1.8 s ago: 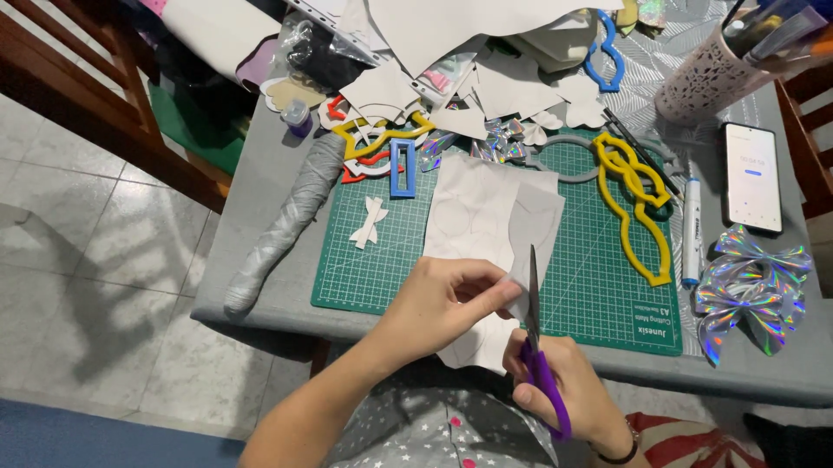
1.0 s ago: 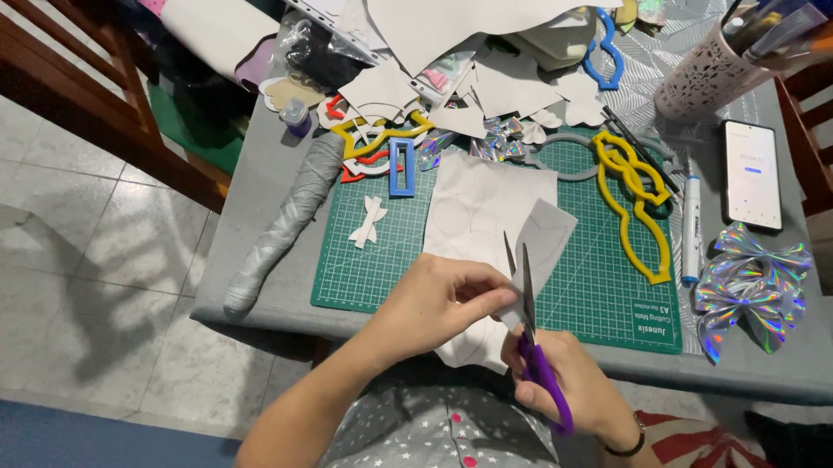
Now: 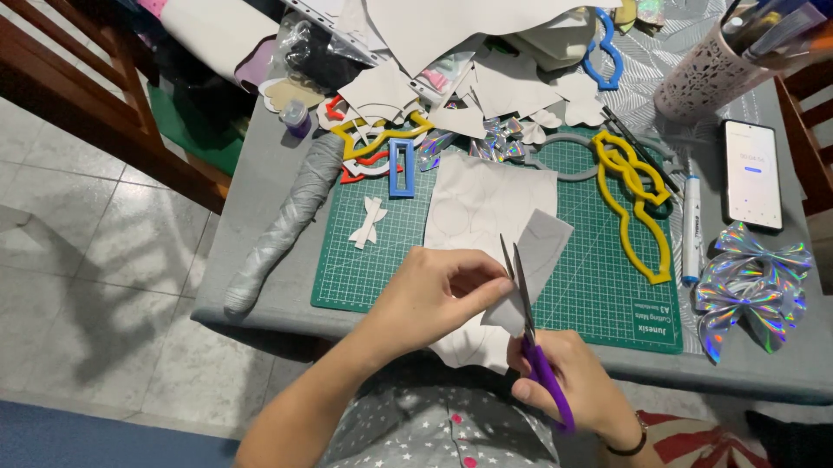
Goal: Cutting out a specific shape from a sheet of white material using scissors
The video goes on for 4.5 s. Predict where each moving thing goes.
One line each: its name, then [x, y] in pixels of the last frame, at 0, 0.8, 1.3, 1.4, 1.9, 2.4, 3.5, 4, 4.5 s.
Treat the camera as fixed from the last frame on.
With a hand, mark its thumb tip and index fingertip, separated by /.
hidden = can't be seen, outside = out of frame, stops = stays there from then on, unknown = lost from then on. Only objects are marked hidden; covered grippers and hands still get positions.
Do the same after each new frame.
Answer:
small white bow-shaped cutout: [528, 270] [520, 285] [522, 291] [520, 292] [519, 292] [526, 302] [526, 303] [525, 308] [519, 314]
left hand: [508, 288]/[509, 292] [513, 300]/[510, 308] [520, 287]/[500, 304] [517, 287]/[498, 304] [517, 277]/[494, 297] [523, 289]/[504, 313] [520, 291]/[510, 309] [523, 287]/[506, 313] [522, 294]/[501, 321]
right hand: [511, 384]/[527, 380] [502, 380]/[507, 383] [506, 382]/[501, 381] [503, 379]/[504, 388] [501, 374]/[509, 370] [505, 379]/[490, 362] [514, 383]/[505, 370] [512, 373]/[491, 355] [520, 379]/[501, 380]

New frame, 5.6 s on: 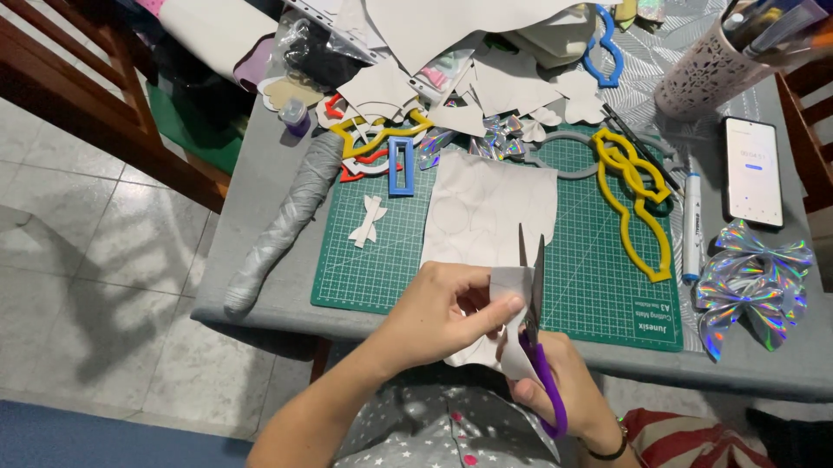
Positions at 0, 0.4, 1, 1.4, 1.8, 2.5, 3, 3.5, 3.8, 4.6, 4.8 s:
small white bow-shaped cutout: [514, 319] [513, 322] [512, 281] [502, 275] [492, 257] [475, 266] [476, 270] [481, 277] [482, 277] [478, 272] [480, 294]
left hand: [519, 304]/[490, 326] [523, 315]/[499, 337] [510, 280]/[500, 297] [504, 278]/[492, 291] [500, 327]/[503, 280] [504, 268]/[495, 288] [503, 270]/[480, 303] [508, 279]/[492, 305] [506, 282]/[497, 306] [506, 267]/[505, 277] [514, 277]/[512, 292]
right hand: [522, 384]/[517, 379] [526, 384]/[513, 386] [523, 370]/[527, 371] [513, 366]/[520, 362] [522, 355]/[502, 356] [505, 378]/[511, 369] [507, 378]/[515, 367] [507, 381]/[516, 364] [505, 373]/[517, 366] [506, 370]/[524, 373] [510, 371]/[509, 367]

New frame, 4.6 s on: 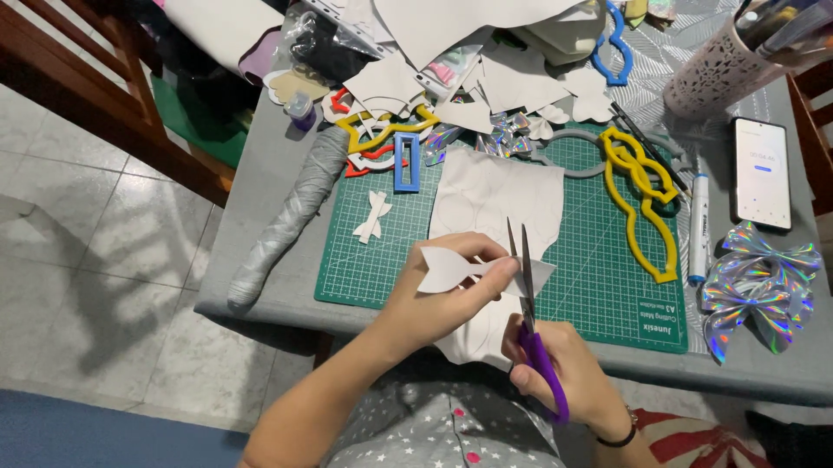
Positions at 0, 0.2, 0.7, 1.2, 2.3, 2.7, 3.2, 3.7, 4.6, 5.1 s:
purple-handled scissors: [530, 325] [529, 325] [524, 325] [521, 321] [652, 358] [620, 384] [587, 343] [651, 317] [680, 302] [581, 354]
small white bow-shaped cutout: [483, 269] [485, 291] [485, 304] [483, 298] [360, 204] stops
large white sheet with traced outlines: [487, 227] [487, 227] [487, 227] [487, 227] [487, 227] [487, 227] [497, 255] [583, 249] [575, 260] [577, 259]
left hand: [512, 264]/[511, 274] [520, 275]/[518, 289] [515, 283]/[515, 298] [516, 275]/[516, 291] [381, 217]/[349, 173] [401, 330]/[401, 337] [502, 365]/[505, 364] [564, 308]/[566, 275] [593, 294]/[578, 303] [593, 288]/[572, 298]
right hand: [510, 368]/[527, 371] [514, 368]/[512, 365] [506, 367]/[504, 366] [494, 354]/[499, 367] [627, 395]/[640, 393] [583, 411]/[605, 406] [532, 356]/[565, 368] [589, 336]/[632, 342] [622, 324]/[641, 322] [563, 389]/[561, 387]

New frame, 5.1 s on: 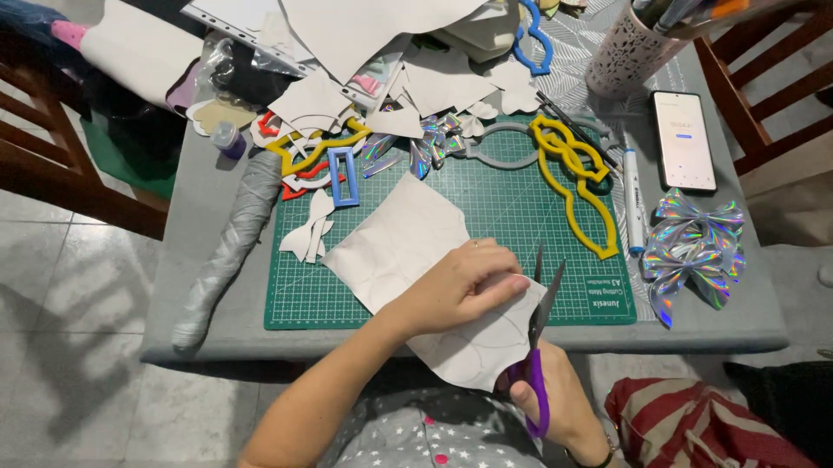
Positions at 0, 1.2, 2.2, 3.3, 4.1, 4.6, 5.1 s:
purple-handled scissors: [534, 344] [541, 346] [524, 358] [502, 346] [506, 350] [507, 347] [508, 341]
large white sheet with traced outlines: [432, 276] [432, 280] [456, 262] [437, 257] [438, 259] [441, 256] [440, 272]
left hand: [524, 282]/[509, 293] [509, 290]/[502, 251] [516, 302]/[512, 342] [482, 304]/[475, 262] [484, 305]/[473, 256] [479, 296]/[463, 254] [495, 306]/[474, 362]
right hand: [517, 383]/[522, 379] [520, 372]/[523, 391] [500, 394]/[506, 392] [489, 397]/[485, 391] [489, 392]/[499, 384] [490, 388]/[498, 382] [494, 386]/[470, 390]

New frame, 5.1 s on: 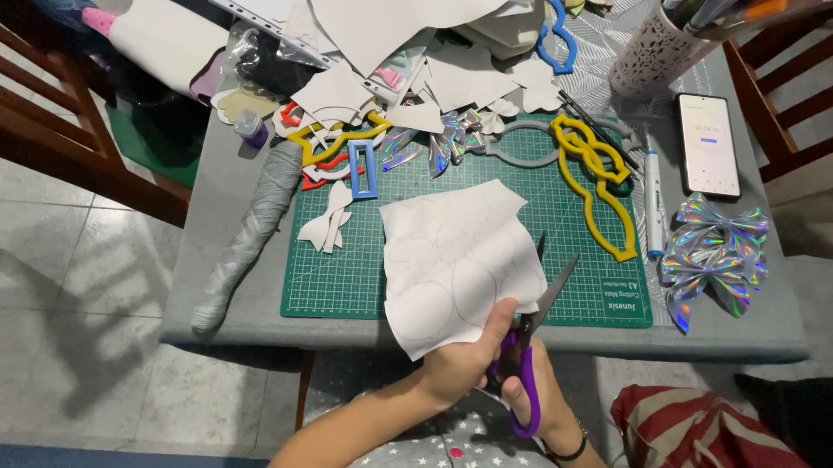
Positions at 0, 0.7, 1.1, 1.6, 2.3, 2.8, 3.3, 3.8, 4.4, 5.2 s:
purple-handled scissors: [525, 338] [524, 339] [527, 336] [529, 341] [534, 344] [534, 345] [532, 342] [535, 348] stops
left hand: [512, 303]/[488, 358] [510, 307]/[491, 359] [508, 307]/[490, 357] [508, 308]/[506, 362] [498, 312]/[498, 296] [493, 314]/[475, 267] [489, 314]/[472, 272] [487, 320]/[472, 272] [485, 327]/[475, 286] [483, 340]/[476, 285]
right hand: [511, 382]/[483, 385] [512, 382]/[498, 367] [518, 383]/[488, 377] [519, 384]/[499, 392] [524, 387]/[510, 374] [528, 391]/[523, 386] [532, 395]/[523, 379] [541, 405]/[531, 384] [547, 407]/[545, 391] [550, 405]/[537, 386]

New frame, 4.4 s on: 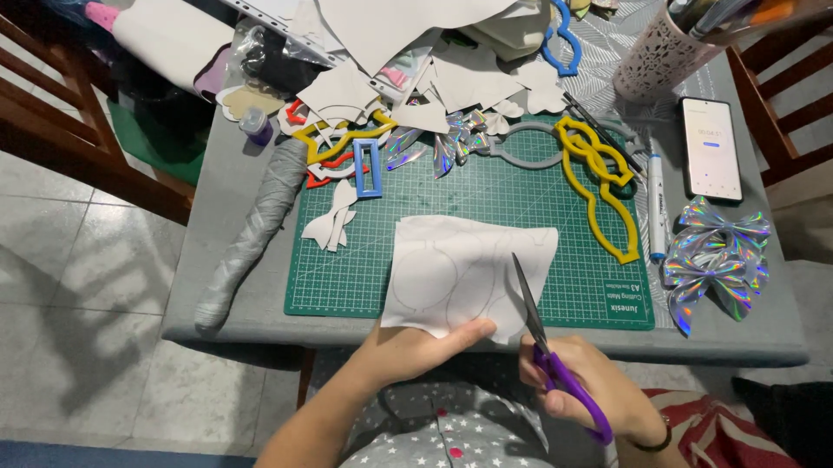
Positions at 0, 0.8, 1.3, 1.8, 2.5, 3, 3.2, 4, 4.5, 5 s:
large white sheet with traced outlines: [469, 276] [474, 271] [473, 271] [472, 275] [484, 276] [483, 281] [482, 281] [483, 275] [489, 284] [486, 241]
left hand: [489, 324]/[479, 283] [487, 337]/[480, 282] [483, 338]/[477, 278] [390, 303]/[457, 273] [466, 318]/[459, 315] [467, 324]/[470, 298] [467, 325]/[469, 303] [475, 315]/[478, 292] [455, 288]/[484, 261] [488, 300]/[484, 294]
right hand: [551, 403]/[548, 388] [555, 401]/[540, 383] [557, 400]/[549, 383] [558, 405]/[556, 388] [519, 390]/[522, 388] [522, 393]/[519, 384] [521, 389]/[504, 364] [515, 383]/[521, 385] [517, 383]/[523, 379] [521, 382]/[510, 332]

